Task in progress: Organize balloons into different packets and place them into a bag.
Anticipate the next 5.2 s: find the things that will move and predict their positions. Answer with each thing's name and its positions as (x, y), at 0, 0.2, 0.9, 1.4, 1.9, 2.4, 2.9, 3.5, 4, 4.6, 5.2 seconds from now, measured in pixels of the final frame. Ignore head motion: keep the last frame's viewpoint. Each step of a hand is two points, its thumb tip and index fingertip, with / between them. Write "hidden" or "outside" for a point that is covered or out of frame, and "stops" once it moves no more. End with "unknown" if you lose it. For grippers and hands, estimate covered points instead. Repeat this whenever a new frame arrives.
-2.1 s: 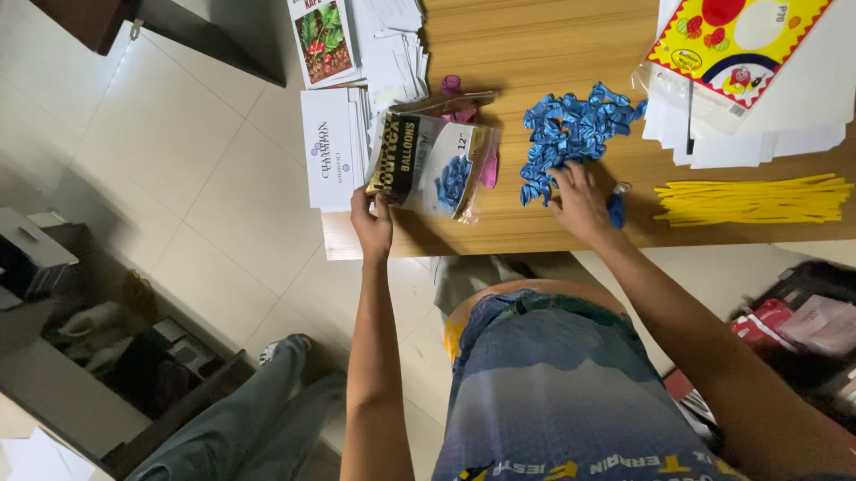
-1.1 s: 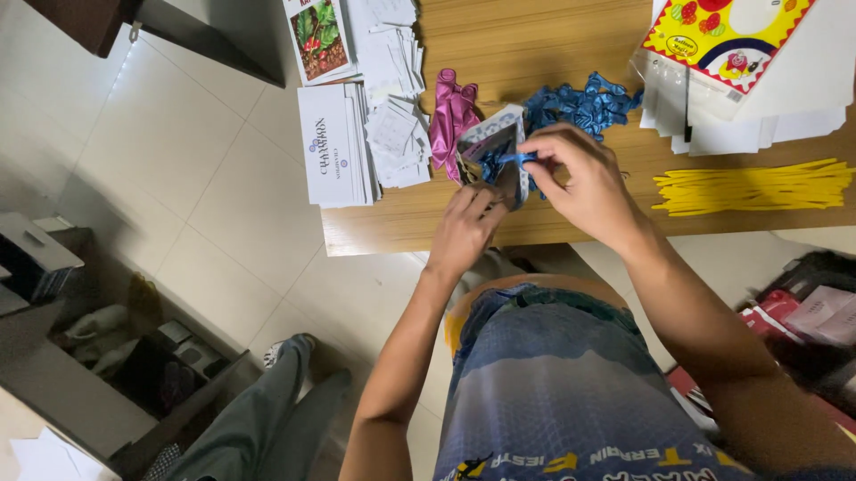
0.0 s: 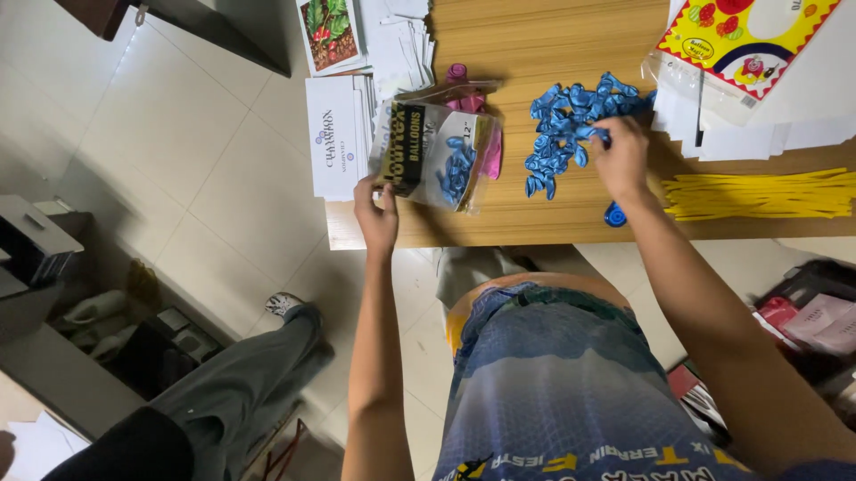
black and gold Colourtex balloon packet: (436, 155) (456, 146) (468, 138) (434, 154) (444, 151) (517, 141) (471, 143) (440, 155) (523, 146) (516, 151) (433, 153)
small bunch of blue balloons: (594, 134) (618, 114) hidden hidden hidden hidden hidden hidden hidden hidden hidden
small bunch of blue balloons: hidden hidden hidden (582, 151) (595, 146) (556, 159) hidden hidden hidden hidden hidden
small bunch of blue balloons: hidden hidden hidden hidden hidden hidden (625, 108) (605, 129) (603, 140) (530, 160) hidden
left hand: (387, 186)/(380, 177) (440, 204)/(444, 196) (453, 206)/(459, 194) (385, 181)/(374, 173) (405, 185)/(402, 180) (522, 199)/(528, 195) (455, 192)/(455, 189) (396, 184)/(391, 181) (519, 207)/(535, 195) (520, 204)/(532, 195) (399, 186)/(399, 181)
right hand: (592, 136)/(597, 126) (612, 121)/(618, 108) (540, 150)/(542, 124) (570, 165)/(580, 139) (591, 160)/(595, 153) (567, 165)/(578, 140) (607, 135)/(616, 110) (602, 147)/(606, 131) (608, 152)/(621, 143) (548, 162)/(537, 135) (565, 143)/(562, 134)

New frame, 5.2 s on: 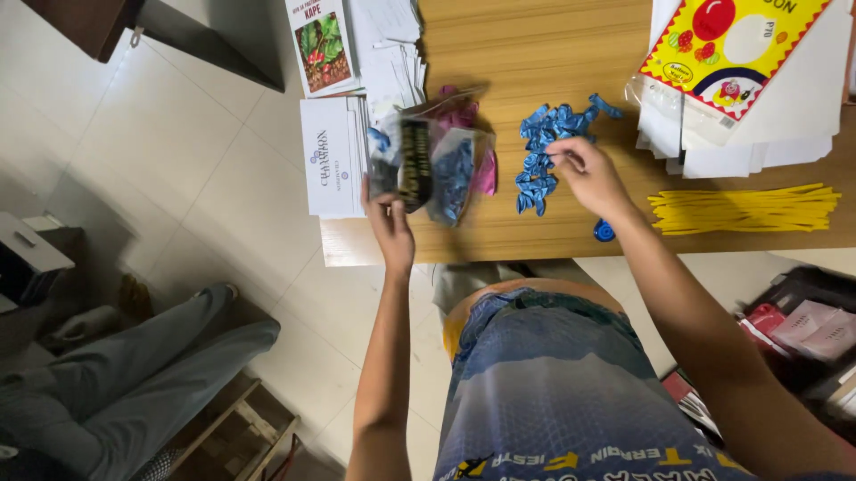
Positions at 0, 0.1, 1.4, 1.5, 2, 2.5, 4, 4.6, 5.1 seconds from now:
black and gold Colourtex balloon packet: (428, 167) (453, 157) (503, 207) (499, 198) (496, 182) (534, 113) (549, 53) stops
bunch of pink balloons: (465, 131) (465, 131) (465, 131) (465, 131) (465, 131) (465, 131) (465, 131) (465, 131) (441, 148)
left hand: (395, 199)/(395, 194) (431, 207)/(434, 203) (495, 258)/(507, 252) (492, 256)/(504, 247) (455, 200)/(454, 202) (488, 160)/(478, 137) (501, 237)/(515, 206) (480, 242)/(476, 212) (470, 283)/(474, 268)
right hand: (557, 156)/(553, 148) (551, 154)/(548, 143) (515, 174)/(503, 173) (521, 198)/(509, 194) (533, 168)/(525, 156) (591, 99)/(588, 90) (569, 221)/(568, 197) (507, 242)/(503, 229) (466, 137)/(482, 116)

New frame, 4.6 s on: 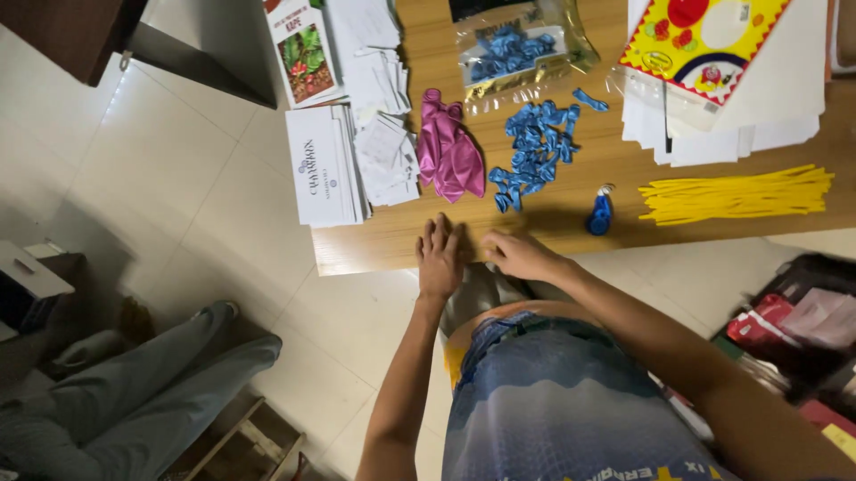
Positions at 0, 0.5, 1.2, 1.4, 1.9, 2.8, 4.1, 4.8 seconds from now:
bunch of pink balloons: (448, 148) (435, 155) (387, 198) (368, 224) (387, 245) stops
handful of blue balloons: (522, 176) (522, 176) (522, 176) (522, 176) (522, 176) (522, 176) (528, 192) (562, 200)
left hand: (463, 251)/(457, 222) (455, 294)/(457, 278) (354, 302)/(361, 291) (375, 296)/(376, 282) (412, 316)/(417, 304) (508, 236)/(510, 222) (524, 201)/(540, 211) (550, 181)/(569, 175)
right hand: (489, 251)/(485, 237) (441, 148)/(454, 127) (413, 202)/(391, 197) (359, 254)/(328, 231) (454, 326)/(451, 305) (567, 191)/(571, 169) (595, 204)/(602, 201) (577, 209)/(574, 205)

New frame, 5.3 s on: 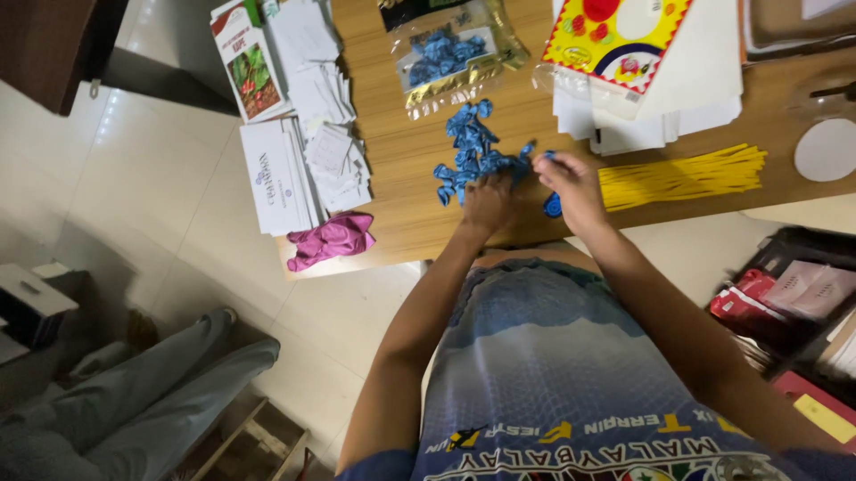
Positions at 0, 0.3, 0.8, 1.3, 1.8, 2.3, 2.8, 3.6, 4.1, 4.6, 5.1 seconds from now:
handful of blue balloons: (498, 167) (511, 199) (497, 203) (435, 236) (437, 210) (499, 206) (478, 199) (476, 205) (471, 205) hidden hidden
left hand: (522, 197)/(511, 169) (525, 225)/(515, 184) (490, 232)/(497, 228) (444, 234)/(450, 235) (428, 215)/(437, 206) (504, 213)/(491, 189) (463, 202)/(459, 195) (466, 196)/(485, 192) (456, 192)/(473, 190) (528, 194)/(524, 184) (538, 171)/(533, 159)
right hand: (543, 165)/(540, 161) (511, 215)/(510, 208) (510, 175)/(510, 174) (439, 224)/(433, 211) (455, 200)/(456, 193) (501, 180)/(490, 183) (487, 210)/(499, 180) (487, 215)/(475, 196) (475, 218)/(463, 204) (536, 173)/(506, 167) (539, 167)/(520, 163)

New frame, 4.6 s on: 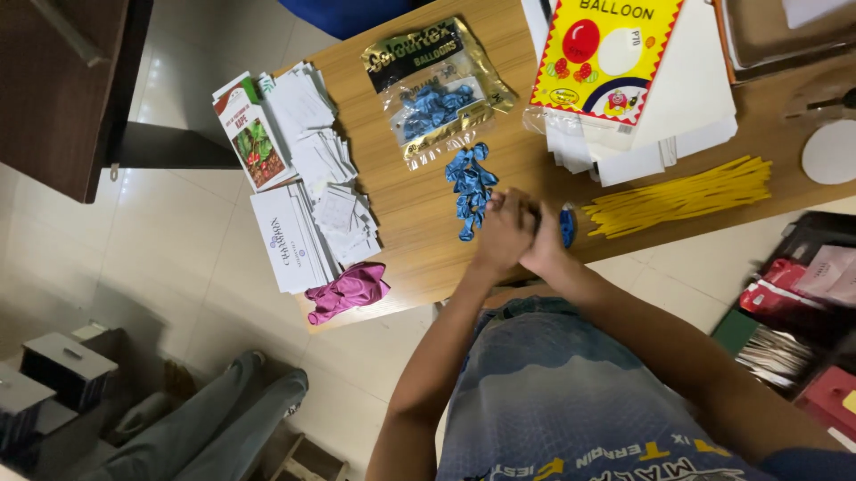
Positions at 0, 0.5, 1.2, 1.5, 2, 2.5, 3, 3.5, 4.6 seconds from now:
black and gold Colourtex balloon packet: (436, 91) (436, 91) (436, 91) (436, 91) (464, 87) (460, 92) (458, 145) (386, 161) (400, 186)
handful of blue balloons: hidden hidden (520, 196) (517, 180) (499, 176) (476, 172) (446, 167) hidden hidden
left hand: (528, 216)/(522, 207) (533, 198)/(527, 186) (514, 174)/(513, 134) (513, 168)/(511, 136) (454, 69)/(440, 31) (434, 90)/(435, 81) (463, 180)/(451, 159) (407, 197)/(401, 189) (408, 231)/(416, 222)
right hand: (533, 196)/(502, 194) (535, 187)/(516, 186) (525, 181)/(504, 179) (518, 167)/(497, 166) (571, 198)/(581, 218) (587, 185)/(589, 206) (440, 170)/(434, 155) (513, 243)/(500, 228) (471, 182)/(471, 177)

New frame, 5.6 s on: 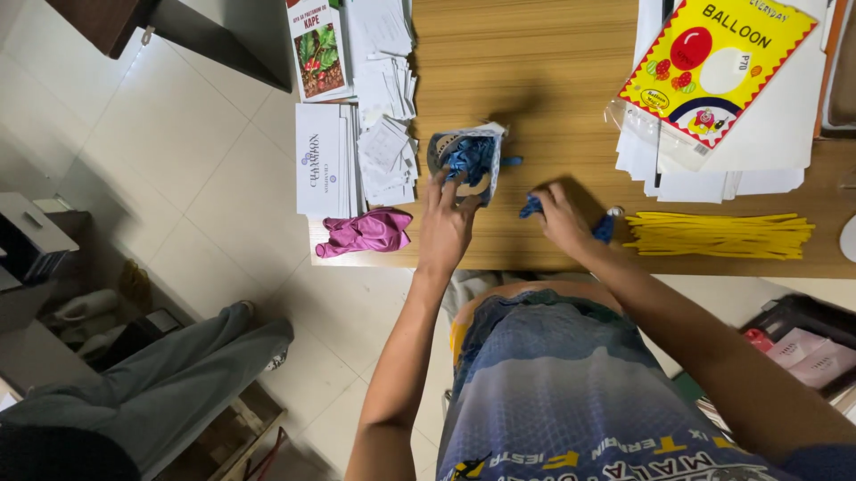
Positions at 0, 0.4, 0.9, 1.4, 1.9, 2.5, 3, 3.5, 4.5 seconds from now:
black and gold Colourtex balloon packet: (468, 160) (462, 156) (471, 166) (477, 172) (470, 166) (485, 166) (513, 219) (504, 217) (250, 279)
few blue balloons: (531, 206) (515, 211) (509, 191) (508, 179) (507, 167) (488, 166) hidden hidden hidden
left hand: (471, 206)/(477, 205) (464, 200)/(470, 191) (459, 211)/(468, 193) (461, 210)/(471, 197) (453, 207)/(457, 193) (471, 209)/(478, 201) (451, 232)/(445, 226) (469, 259)/(466, 249) (205, 312)/(195, 300)
right hand: (536, 215)/(534, 194) (520, 209)/(520, 203) (514, 187)/(513, 183) (516, 171)/(514, 165) (510, 164)/(505, 159) (513, 175)/(497, 170) (570, 201)/(577, 183) (599, 224)/(609, 182) (300, 265)/(305, 240)

